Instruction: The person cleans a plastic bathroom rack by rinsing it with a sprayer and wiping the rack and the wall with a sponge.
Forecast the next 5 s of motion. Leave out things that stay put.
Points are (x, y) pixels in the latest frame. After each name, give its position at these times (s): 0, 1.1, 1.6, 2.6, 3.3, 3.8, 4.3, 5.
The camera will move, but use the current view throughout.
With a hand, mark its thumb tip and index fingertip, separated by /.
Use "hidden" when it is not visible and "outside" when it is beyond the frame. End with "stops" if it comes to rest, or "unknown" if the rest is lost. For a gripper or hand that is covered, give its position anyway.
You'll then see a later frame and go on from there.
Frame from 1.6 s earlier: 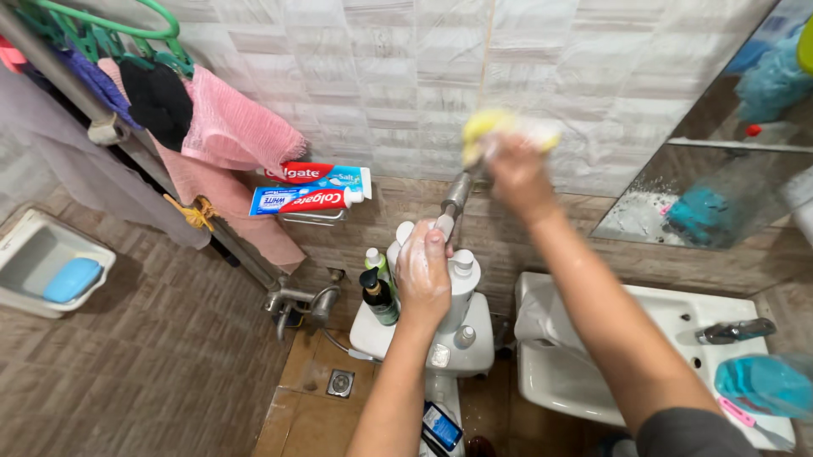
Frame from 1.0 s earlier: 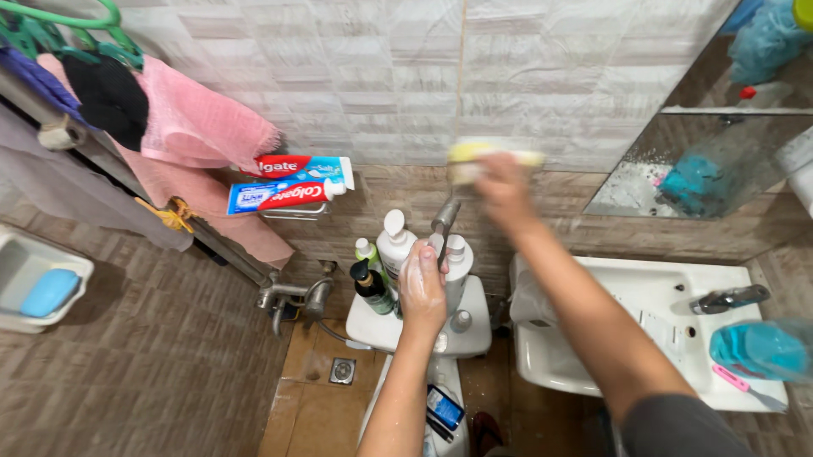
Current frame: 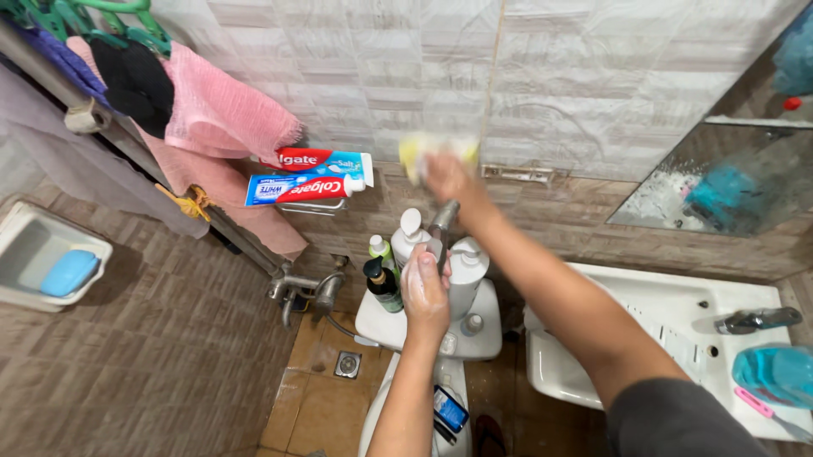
yellow and green sponge: (434, 152) (529, 203) (576, 198) (653, 45) (569, 79) (557, 81) (446, 11) outside
metal handheld sprayer: (440, 232) (490, 240) (509, 240) (509, 202) (520, 182) (494, 177) (432, 186) (409, 198)
left hand: (424, 251)/(450, 256) (472, 253)/(489, 264) (491, 251)/(506, 263) (491, 224)/(512, 230) (498, 210)/(524, 209) (475, 206)/(501, 208) (413, 216)/(448, 215) (392, 225)/(429, 225)
right hand: (431, 177)/(420, 164) (523, 224)/(519, 216) (569, 205)/(565, 202) (636, 89)/(639, 59) (524, 114)/(524, 102) (536, 115)/(526, 102) (434, 60)/(416, 44) (406, 37)/(387, 16)

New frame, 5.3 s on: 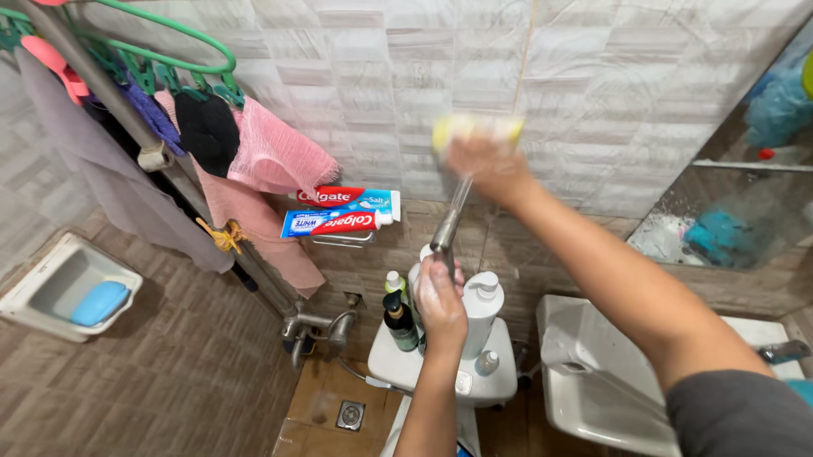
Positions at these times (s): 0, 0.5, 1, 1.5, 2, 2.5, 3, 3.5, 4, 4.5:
yellow and green sponge: (475, 129) (472, 140) (450, 203) (510, 235) (541, 249) (602, 178) (537, 113) (631, 117) (668, 155) (543, 19)
metal handheld sprayer: (443, 241) (425, 259) (447, 271) (468, 283) (476, 289) (531, 273) (502, 262) (536, 247) (568, 245) (503, 247)
left hand: (436, 265)/(456, 267) (413, 283)/(439, 275) (437, 291)/(460, 287) (455, 299)/(480, 301) (466, 304)/(484, 309) (525, 288)/(529, 294) (495, 283)/(509, 281) (526, 264)/(539, 269) (554, 265)/(565, 273) (493, 268)/(510, 263)
right hand: (467, 164)/(453, 156) (461, 177)/(453, 166) (445, 233)/(433, 224) (509, 266)/(498, 262) (544, 284)/(532, 278) (569, 215)/(565, 201) (516, 149)/(504, 129) (594, 153)/(584, 131) (623, 173)/(634, 142) (486, 78)/(489, 38)

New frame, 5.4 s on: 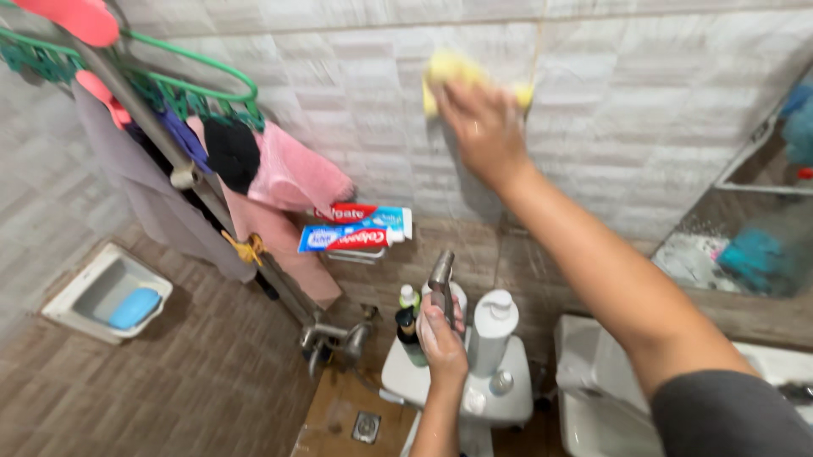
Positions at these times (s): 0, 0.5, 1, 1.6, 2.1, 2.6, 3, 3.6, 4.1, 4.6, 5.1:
yellow and green sponge: (462, 76) (449, 75) (519, 124) (649, 300) (723, 389) stops
metal handheld sprayer: (441, 282) (441, 271) (447, 287) (578, 338) (614, 358) (615, 379) (597, 384) (715, 387) (691, 356) (504, 265) (449, 238)
left hand: (426, 306)/(453, 295) (427, 293)/(455, 288) (433, 306)/(459, 301) (559, 342)/(568, 360) (599, 367)/(595, 381) (601, 388)/(588, 389) (582, 396)/(572, 389) (698, 403)/(675, 389) (674, 374)/(659, 350) (503, 308)/(511, 289) (448, 277)/(465, 259)
right hand: (458, 133)/(442, 107) (451, 122)/(435, 97) (513, 164)/(496, 151) (666, 327)/(650, 310) (630, 320)/(622, 309) (598, 276)/(598, 270) (598, 270)/(599, 273) (615, 309)/(607, 300) (601, 312)/(589, 304) (549, 296)/(538, 293) (538, 282)/(528, 279)

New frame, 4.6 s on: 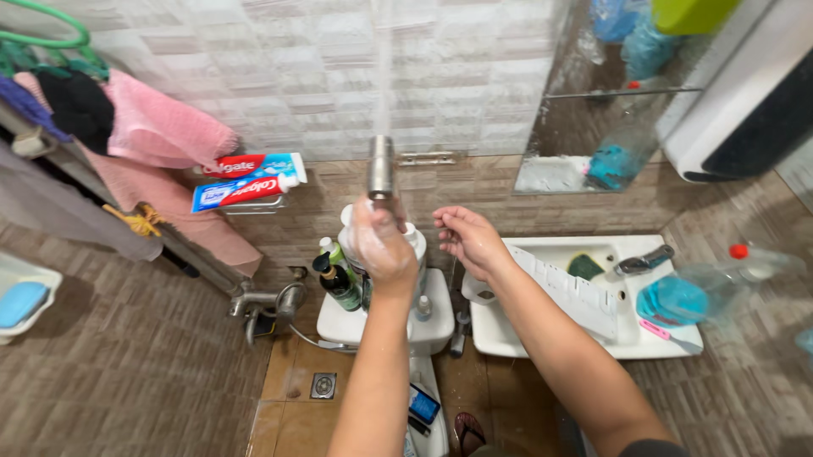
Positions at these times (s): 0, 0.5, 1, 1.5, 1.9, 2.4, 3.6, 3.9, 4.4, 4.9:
metal handheld sprayer: (380, 180) (325, 164) (390, 170) (449, 190) (326, 208) (422, 220) (451, 288) (458, 278) (442, 272) (484, 305)
left hand: (380, 216)/(395, 204) (327, 198)/(350, 185) (383, 190)/(399, 189) (435, 212)/(442, 220) (325, 230)/(341, 237) (411, 238)/(411, 248) (454, 208)/(450, 210) (435, 188)/(448, 191) (408, 178)/(416, 185) (484, 256)/(491, 250)
right hand: (446, 217)/(438, 216) (435, 206)/(427, 205) (455, 200)/(446, 198) (441, 215)/(436, 216) (454, 222)/(446, 220) (455, 228)/(447, 227) (454, 302)/(446, 310) (461, 286)/(453, 293) (445, 282)/(438, 288) (487, 298)/(474, 304)

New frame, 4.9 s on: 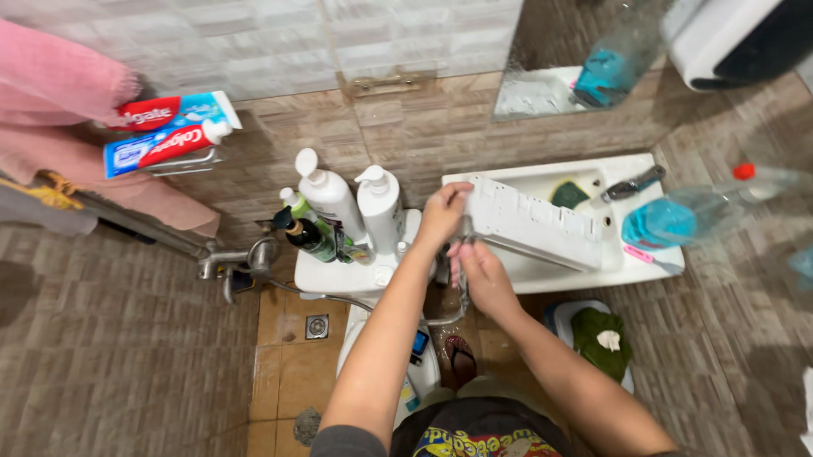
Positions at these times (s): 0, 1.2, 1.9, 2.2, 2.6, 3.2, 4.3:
metal handheld sprayer: (464, 254) (520, 302) (593, 307) (602, 309) (525, 307) (520, 276) (605, 288)
left hand: (462, 196)/(469, 188) (491, 229)/(493, 207) (527, 254)/(534, 232) (551, 279)/(560, 268) (502, 244)/(504, 243) (499, 228)/(487, 208) (557, 245)/(561, 220)
right hand: (467, 246)/(453, 254) (517, 308)/(494, 313) (607, 302)/(576, 304) (619, 303)/(585, 306) (533, 299)/(507, 309) (528, 271)/(502, 280) (626, 276)/(591, 280)

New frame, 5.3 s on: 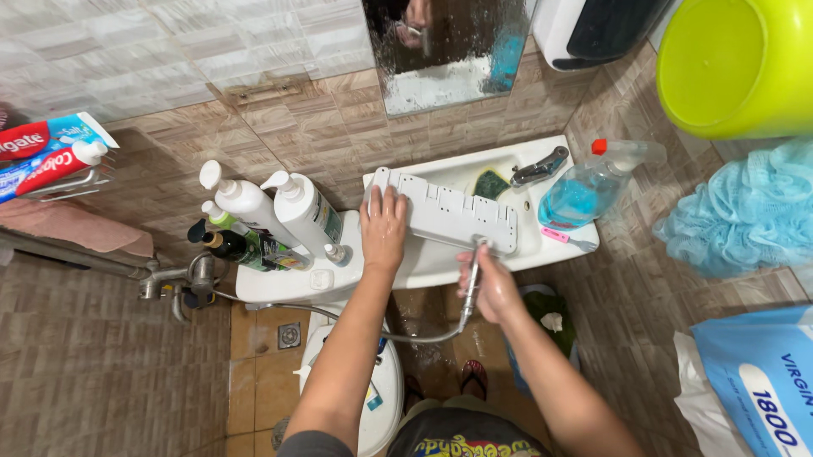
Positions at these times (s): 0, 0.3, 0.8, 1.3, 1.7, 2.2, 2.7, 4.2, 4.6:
metal handheld sprayer: (476, 264) (476, 263) (425, 251) (416, 254) (422, 261) (404, 250) (414, 267) (430, 268) (458, 246)
white plastic bathroom rack: (442, 213) (446, 232) (449, 231) (445, 232) (440, 223) (441, 219) (441, 217) (448, 222) (440, 230)
left hand: (396, 216)/(400, 192) (410, 220)/(404, 206) (406, 217)/(402, 210) (404, 237)/(387, 203) (382, 209)/(360, 187) (376, 213)/(360, 189) (374, 207)/(359, 190) (381, 212)/(364, 192) (379, 216)/(363, 196)
right hand: (485, 246)/(459, 259) (485, 250)/(459, 261) (432, 232)/(408, 249) (421, 239)/(398, 257) (429, 238)/(405, 253) (410, 238)/(389, 251) (417, 252)/(397, 268) (431, 239)/(413, 253) (470, 220)/(445, 234)

